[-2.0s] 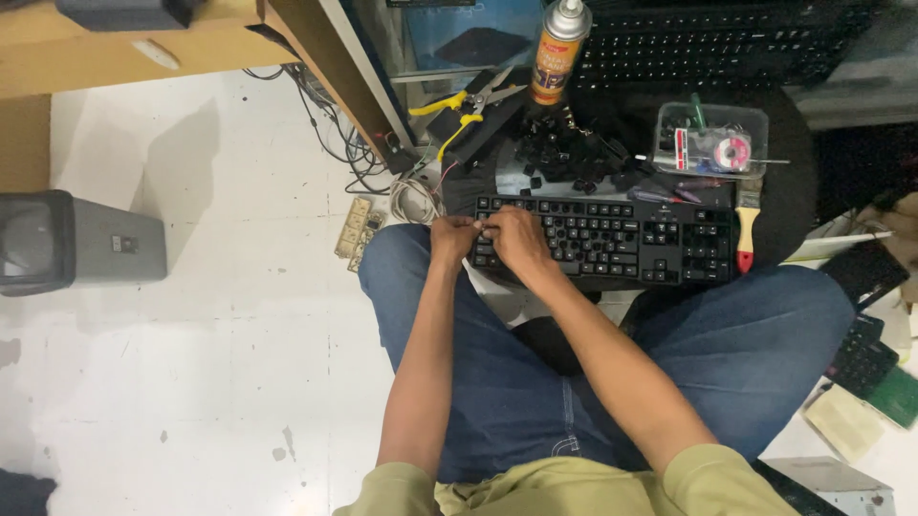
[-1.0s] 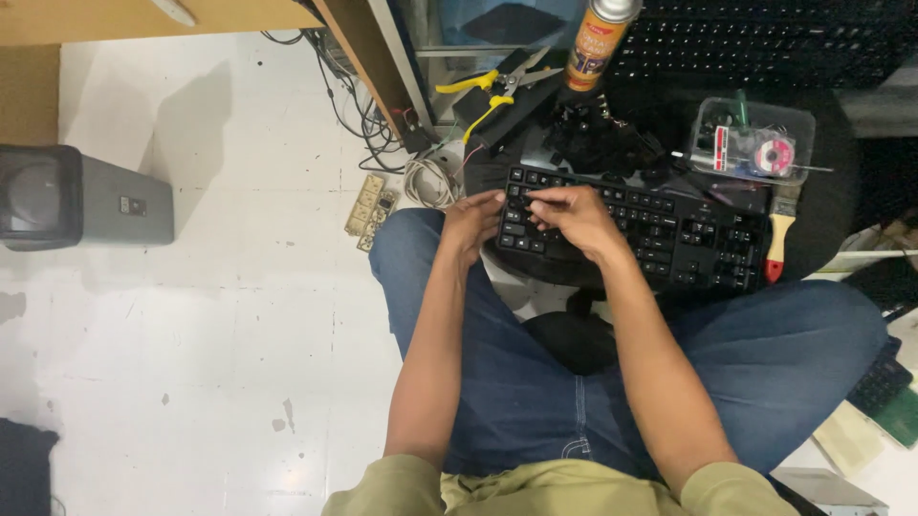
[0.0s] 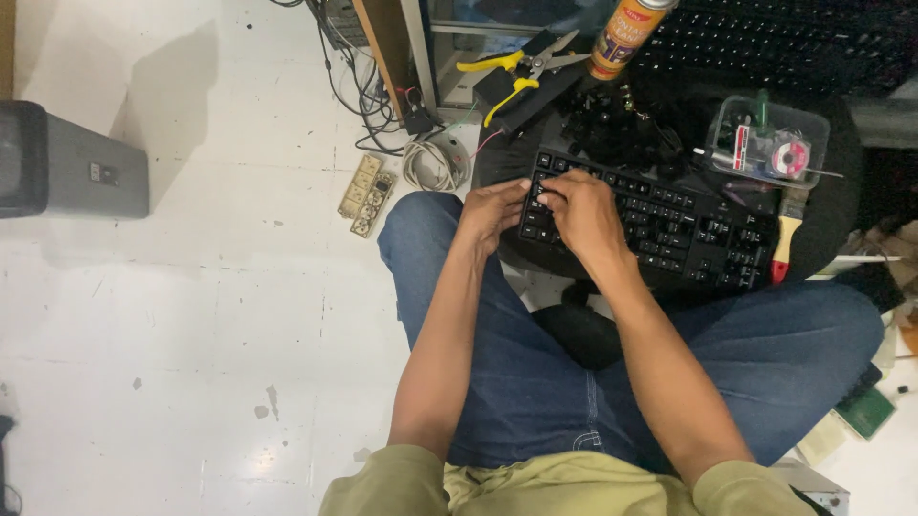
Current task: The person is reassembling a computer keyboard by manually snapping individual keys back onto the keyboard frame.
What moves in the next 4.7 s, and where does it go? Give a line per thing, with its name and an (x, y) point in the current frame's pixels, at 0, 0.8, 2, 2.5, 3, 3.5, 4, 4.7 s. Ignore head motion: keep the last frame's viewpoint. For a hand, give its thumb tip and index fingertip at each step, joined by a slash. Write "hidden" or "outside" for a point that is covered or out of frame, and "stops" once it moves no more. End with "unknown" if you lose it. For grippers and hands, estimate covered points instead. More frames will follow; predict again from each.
black keyboard with missing keys: (645, 222) (644, 227) (632, 245) (636, 236) (643, 231) stops
black keycap: hidden hidden (570, 166) (578, 157) (563, 195) (565, 208) (574, 216) (585, 227)
left hand: (534, 182)/(528, 180) (529, 193)/(519, 188) (507, 227)/(501, 224) (511, 198)/(502, 192) (541, 162)/(572, 160) (554, 178)/(574, 176) (543, 210)/(559, 201) (564, 220)/(575, 215)
right hand: (543, 195)/(540, 183) (539, 198)/(535, 198) (568, 184)/(565, 162) (574, 160)/(573, 143) (562, 206)/(559, 181) (578, 197)/(569, 184) (558, 227)/(553, 213) (600, 244)/(589, 231)

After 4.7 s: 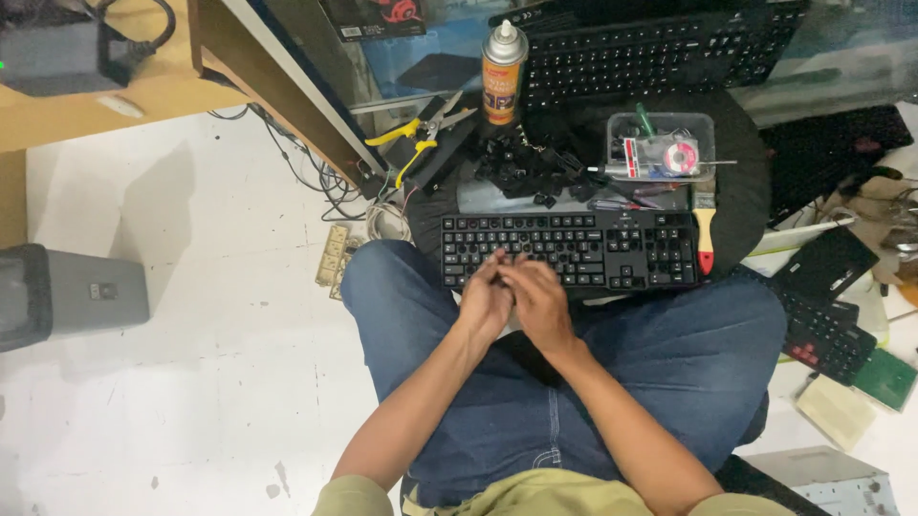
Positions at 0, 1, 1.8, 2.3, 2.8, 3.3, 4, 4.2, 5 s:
black keycap: (506, 262) (519, 272) (531, 268) (535, 223) (535, 224) hidden hidden hidden hidden
black keycap: hidden hidden hidden hidden hidden hidden (516, 268) (524, 259) (540, 264)
left hand: (495, 258)/(505, 251) (490, 250)/(500, 250) (527, 274)/(527, 278) (535, 301)/(534, 308) (538, 301)/(533, 305) (537, 294)/(539, 304) (510, 264)/(530, 246) (514, 267)/(530, 251) (537, 270)/(530, 262)
right hand: (515, 277)/(499, 268) (517, 279)/(521, 266) (534, 271)/(530, 260) (529, 223)/(528, 216) (529, 224)/(528, 220) (520, 229)/(531, 229) (524, 270)/(519, 253) (530, 264)/(522, 252) (546, 254)/(532, 276)

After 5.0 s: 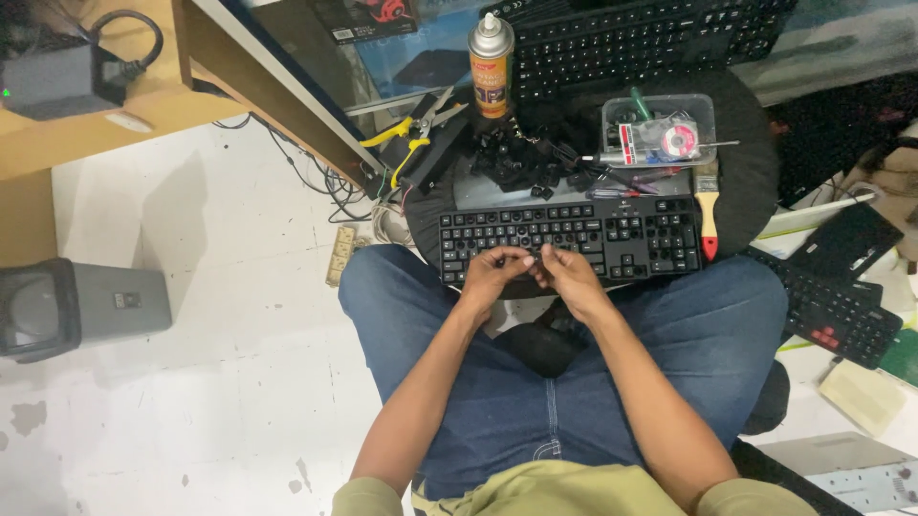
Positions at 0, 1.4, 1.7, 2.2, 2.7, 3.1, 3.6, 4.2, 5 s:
black keycap: (539, 254) (494, 236) (473, 217) (474, 216) (477, 216) (473, 217) (471, 219) hidden hidden
black keycap: (501, 262) hidden hidden hidden hidden hidden hidden hidden (452, 230)
left hand: (536, 260)/(530, 252) (442, 238)/(435, 233) (435, 232)/(434, 229) (444, 230)/(444, 225) (440, 232)/(438, 231) (436, 232)/(441, 238) (438, 231)/(441, 238) (436, 232)/(441, 239) (440, 224)/(463, 205)
right hand: (545, 244)/(532, 266) (492, 246)/(489, 231) (474, 220)/(466, 215) (478, 218)/(468, 213) (475, 219)/(473, 211) (470, 223)/(470, 217) (469, 221)/(470, 217) (482, 218)/(484, 219) (456, 234)/(450, 217)

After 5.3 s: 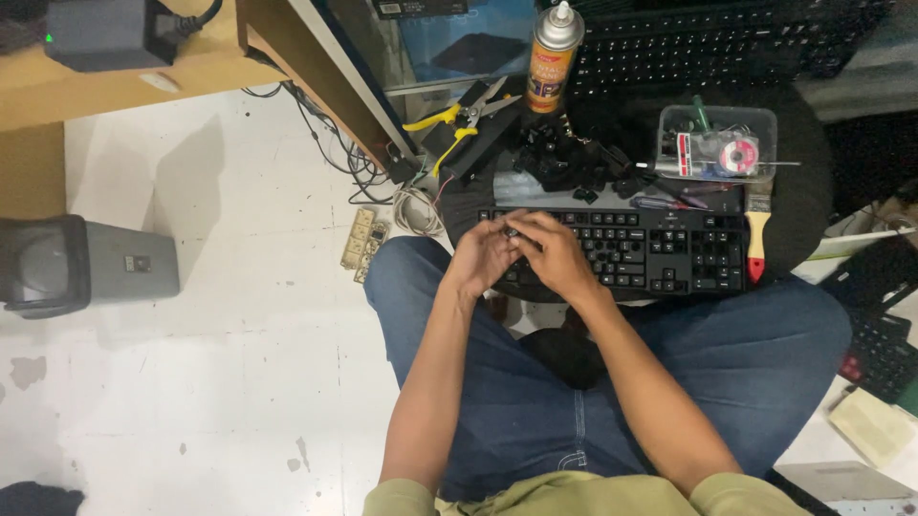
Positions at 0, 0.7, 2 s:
left hand: (501, 223)/(521, 213) (558, 264)/(561, 263) (573, 278)/(574, 277)
right hand: (513, 236)/(505, 217) (561, 270)/(555, 250) (574, 282)/(572, 267)

